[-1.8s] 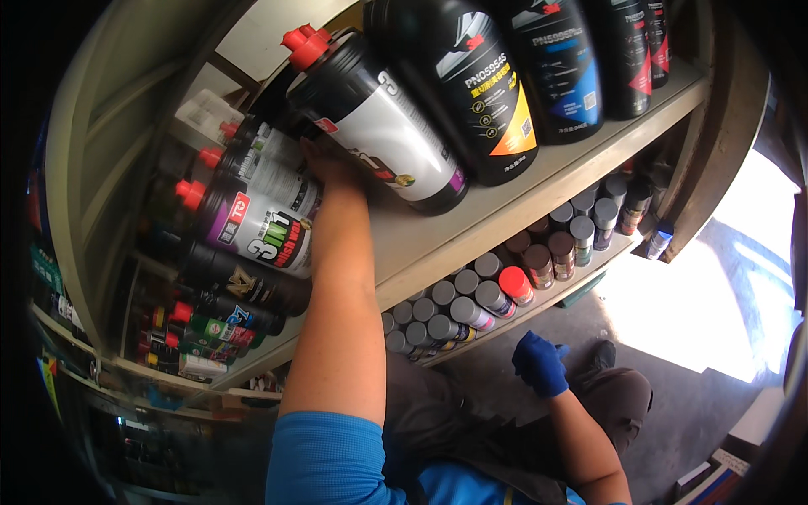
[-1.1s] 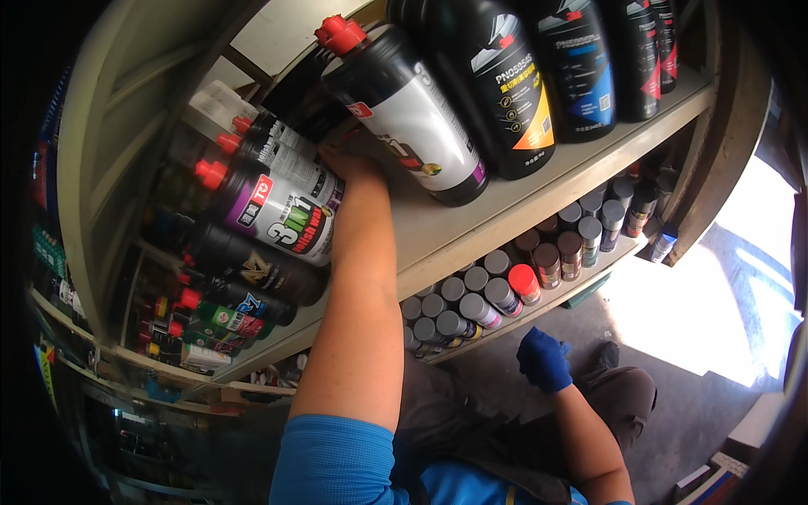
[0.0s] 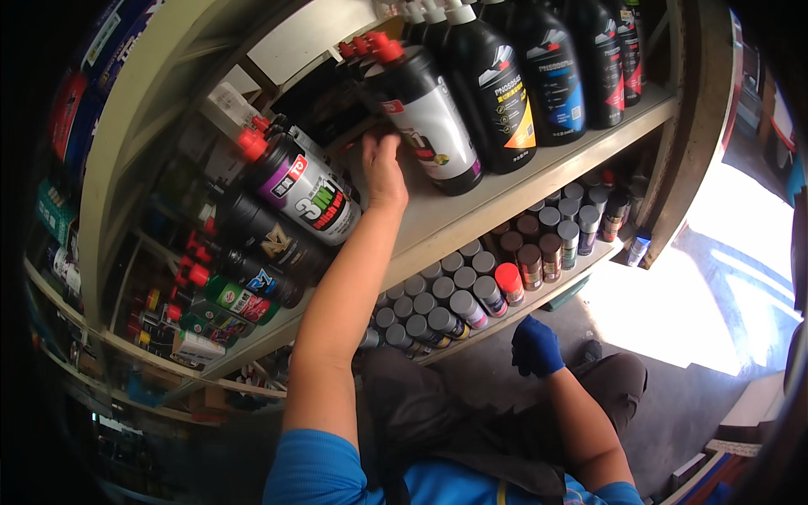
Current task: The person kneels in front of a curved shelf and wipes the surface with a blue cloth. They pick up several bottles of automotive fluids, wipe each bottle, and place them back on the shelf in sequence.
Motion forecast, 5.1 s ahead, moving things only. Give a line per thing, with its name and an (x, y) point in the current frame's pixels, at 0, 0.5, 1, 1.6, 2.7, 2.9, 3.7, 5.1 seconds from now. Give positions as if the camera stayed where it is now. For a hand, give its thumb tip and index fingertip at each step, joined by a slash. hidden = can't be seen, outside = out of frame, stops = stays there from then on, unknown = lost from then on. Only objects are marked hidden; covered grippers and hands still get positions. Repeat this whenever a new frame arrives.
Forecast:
blue cloth: (535, 347) (547, 356) (407, 155) (426, 162) (367, 205) (400, 216) (541, 364) (486, 356)
black polish bottle with red cap and white label: (427, 120) (413, 131) (360, 155) (417, 179) (394, 156) (390, 152) (380, 145) (381, 155)
left hand: (400, 127)/(395, 113) (443, 140)/(396, 117) (435, 192)/(375, 161) (450, 216)/(387, 165) (437, 208)/(385, 164) (434, 184)/(386, 157) (429, 145)/(346, 136) (475, 370)/(481, 341)
right hand: (515, 351)/(518, 347) (528, 352)/(536, 354) (352, 152)/(359, 138) (363, 131)/(335, 116) (342, 192)/(301, 155) (364, 211)/(341, 157) (525, 369)/(541, 367) (530, 343)/(532, 331)

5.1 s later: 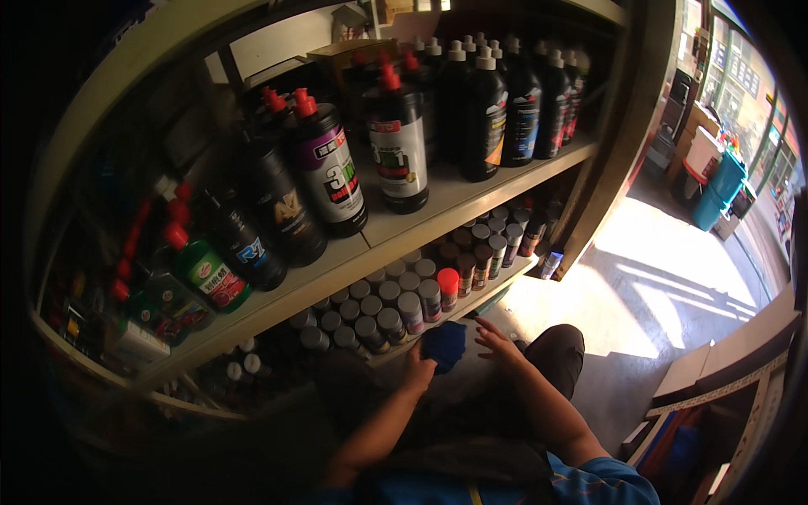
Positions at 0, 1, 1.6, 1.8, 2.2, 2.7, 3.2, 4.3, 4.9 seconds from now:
blue cloth: (443, 345) (457, 319) (476, 317) (486, 298) (474, 323) (482, 333) (477, 337) (474, 335) (483, 336)
black polish bottle with red cap and white label: (398, 146) (398, 146) (398, 146) (398, 146) (390, 130) (345, 138) (321, 131) (306, 122) (332, 111)
left hand: (435, 358)/(436, 332) (488, 434)/(484, 438) (500, 381)/(495, 384) (462, 304)/(461, 300) (425, 190)/(421, 180) (383, 188)/(375, 184) (357, 190)/(353, 183) (360, 168)/(357, 155) (414, 110)/(375, 103)
right hand: (483, 329)/(477, 323) (459, 310)/(457, 314) (477, 297)/(474, 302) (492, 284)/(488, 287) (485, 306)/(482, 309) (489, 315)/(486, 319) (484, 318)/(483, 323) (480, 319)/(478, 322) (487, 319)/(485, 322)

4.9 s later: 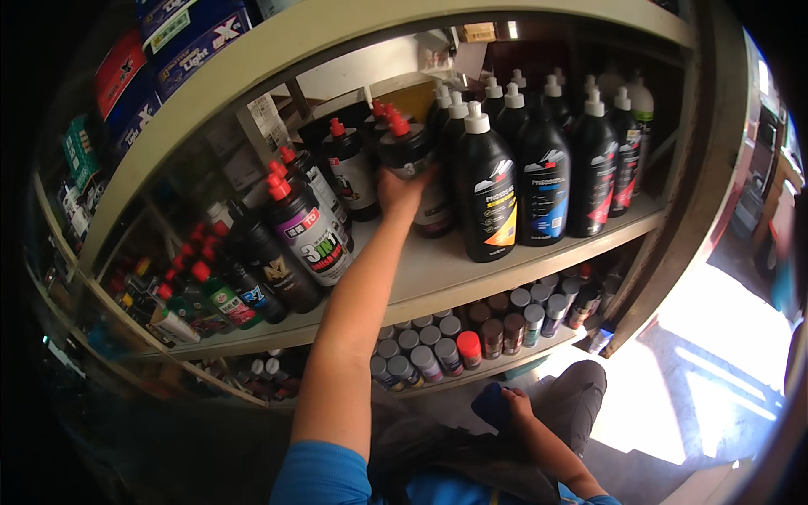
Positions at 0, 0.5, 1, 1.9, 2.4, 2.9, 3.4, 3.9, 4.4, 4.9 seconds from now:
blue cloth: (492, 405) (511, 351) (470, 228) (418, 171) (402, 181) (369, 206) (384, 214) (422, 225) (512, 380) (503, 389)
black polish bottle with red cap and white label: (417, 177) (384, 231) (381, 230) (376, 233) (390, 241) (364, 250) (384, 250) (379, 226) (386, 216) (372, 196)
left hand: (433, 169)/(398, 158) (401, 228)/(379, 198) (413, 226)/(371, 191) (410, 234)/(386, 194) (421, 228)/(388, 197) (398, 239)/(388, 184) (409, 217)/(385, 184) (406, 224)/(379, 199) (417, 236)/(367, 205) (405, 216)/(353, 210)
right hand: (502, 389)/(501, 391) (546, 353)/(524, 337) (486, 228)/(494, 186) (397, 151)/(385, 150) (387, 173)/(410, 131) (337, 166)/(357, 146) (388, 216)/(376, 161) (431, 221)/(425, 184) (519, 369)/(512, 365) (507, 378)/(506, 376)

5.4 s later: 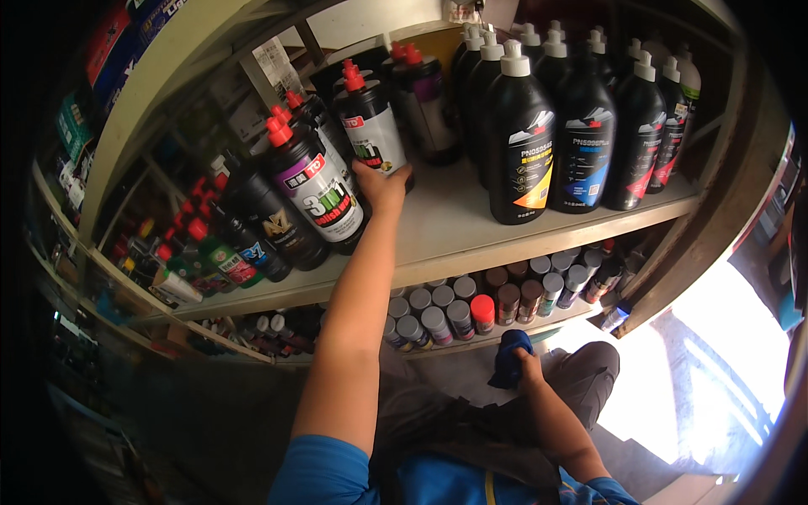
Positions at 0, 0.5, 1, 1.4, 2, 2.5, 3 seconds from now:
blue cloth: (509, 359) (511, 361) (507, 358) (512, 358) (526, 259) (441, 132) (382, 169)
black polish bottle with red cap and purple label: (428, 107) (428, 107) (422, 103) (419, 109) (424, 183) (457, 213) (464, 199)
left hand: (407, 166)/(358, 155) (404, 161)/(352, 156) (447, 120)/(402, 104) (444, 117)/(396, 112) (458, 222)/(400, 167) (470, 250)/(422, 184) (473, 243)/(438, 177)
right hand: (514, 350)/(511, 347) (515, 352)/(513, 346) (511, 349)/(508, 345) (516, 349)/(514, 346) (535, 266)/(550, 211) (411, 144)/(403, 87) (408, 186)/(367, 137)

